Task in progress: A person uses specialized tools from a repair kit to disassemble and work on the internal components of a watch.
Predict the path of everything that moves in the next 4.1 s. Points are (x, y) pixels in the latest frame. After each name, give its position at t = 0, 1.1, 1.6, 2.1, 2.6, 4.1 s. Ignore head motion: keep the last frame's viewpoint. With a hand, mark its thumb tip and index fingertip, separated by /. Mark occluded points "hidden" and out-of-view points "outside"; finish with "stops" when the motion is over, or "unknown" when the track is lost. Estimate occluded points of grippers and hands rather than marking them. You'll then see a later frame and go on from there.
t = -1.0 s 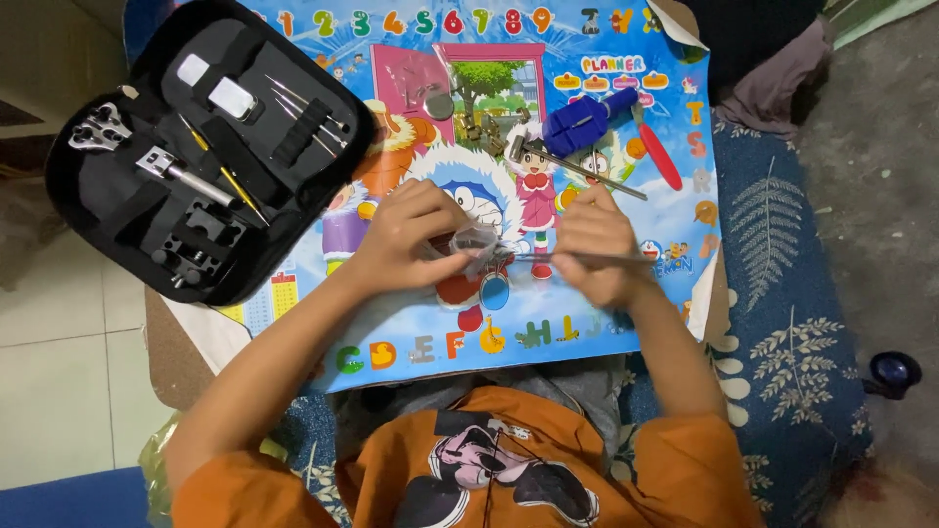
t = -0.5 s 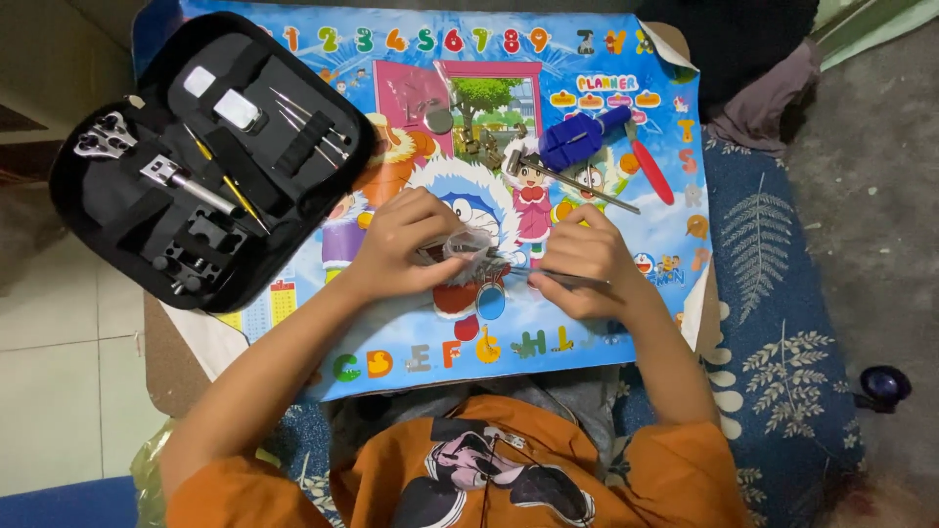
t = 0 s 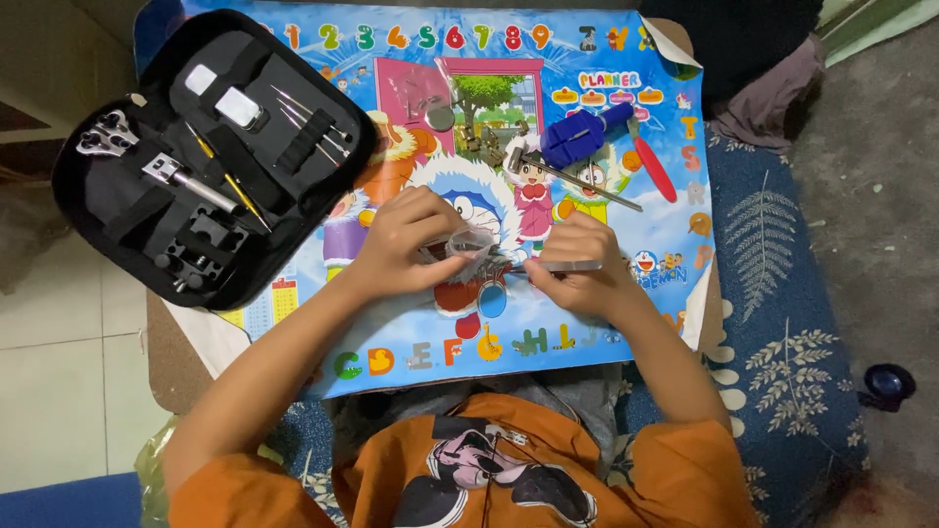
metal tweezers: (555, 267) (589, 269) (559, 257) (577, 265) (577, 290) (550, 295)
right hand: (524, 260)/(552, 282) (575, 266)/(557, 281) (527, 231)/(549, 258) (556, 260)/(554, 248) (545, 286)/(524, 271) (519, 285)/(546, 293)

